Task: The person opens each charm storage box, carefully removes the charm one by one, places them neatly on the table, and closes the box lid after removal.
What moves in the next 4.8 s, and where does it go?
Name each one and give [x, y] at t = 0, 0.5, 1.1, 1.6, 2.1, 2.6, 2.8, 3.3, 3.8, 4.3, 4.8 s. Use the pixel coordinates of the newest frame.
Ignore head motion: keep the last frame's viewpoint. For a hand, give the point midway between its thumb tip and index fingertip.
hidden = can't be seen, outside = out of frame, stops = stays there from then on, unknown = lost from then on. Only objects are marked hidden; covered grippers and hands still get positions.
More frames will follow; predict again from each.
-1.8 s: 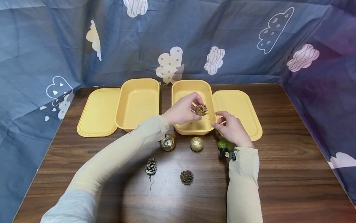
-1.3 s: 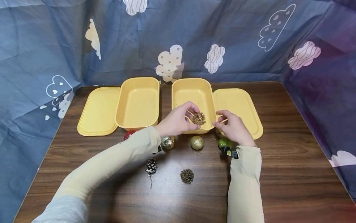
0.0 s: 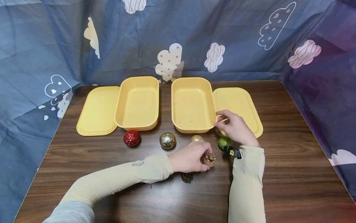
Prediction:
light brown pine cone: [208, 160] [214, 169] [216, 172] [216, 173] [219, 175] stops
yellow plastic box lid: [238, 110] [238, 110] [238, 110] [238, 110] [238, 110] [238, 110] [238, 110] [236, 112] [236, 112] [241, 112] [249, 110]
left hand: [216, 162] [218, 171] [220, 174] [219, 175] [226, 172] [241, 131] [242, 126] [238, 127] [242, 119] [247, 117] [243, 112]
right hand: [221, 119] [222, 118] [223, 118] [223, 117] [241, 111] [269, 117] [271, 122] [264, 123] [264, 123] [269, 125] [273, 128]

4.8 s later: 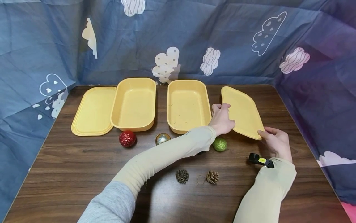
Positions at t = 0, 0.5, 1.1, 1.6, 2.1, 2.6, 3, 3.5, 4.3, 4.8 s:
yellow plastic box lid: [243, 112] [243, 105] [231, 99] [218, 94] [203, 93] [192, 97] [189, 101] [187, 104] stops
left hand: [237, 114] [229, 108] [216, 105] [203, 102] [188, 101] [177, 104] [175, 108] stops
right hand: [265, 130] [262, 126] [255, 119] [246, 113] [230, 110] [219, 112] [216, 114] stops

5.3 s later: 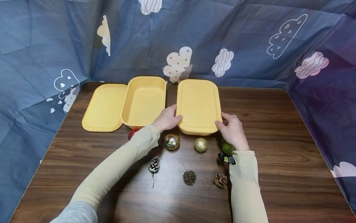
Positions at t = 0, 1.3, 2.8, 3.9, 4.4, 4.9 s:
left hand: [185, 109] [154, 114] [89, 129] [89, 126] [90, 122] [88, 116]
right hand: [225, 116] [224, 117] [169, 120] [166, 118] [167, 115] [167, 113]

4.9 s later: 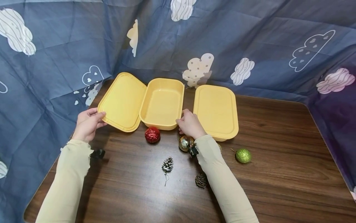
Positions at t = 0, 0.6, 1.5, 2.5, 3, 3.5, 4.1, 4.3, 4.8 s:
yellow plastic box lid: [122, 102] [124, 92] [138, 88] [157, 89] [161, 97] [162, 98] [162, 100] [162, 100] [164, 102]
left hand: [111, 111] [114, 103] [132, 94] [167, 100] [177, 110] [181, 118] [181, 122] [180, 124] [156, 106]

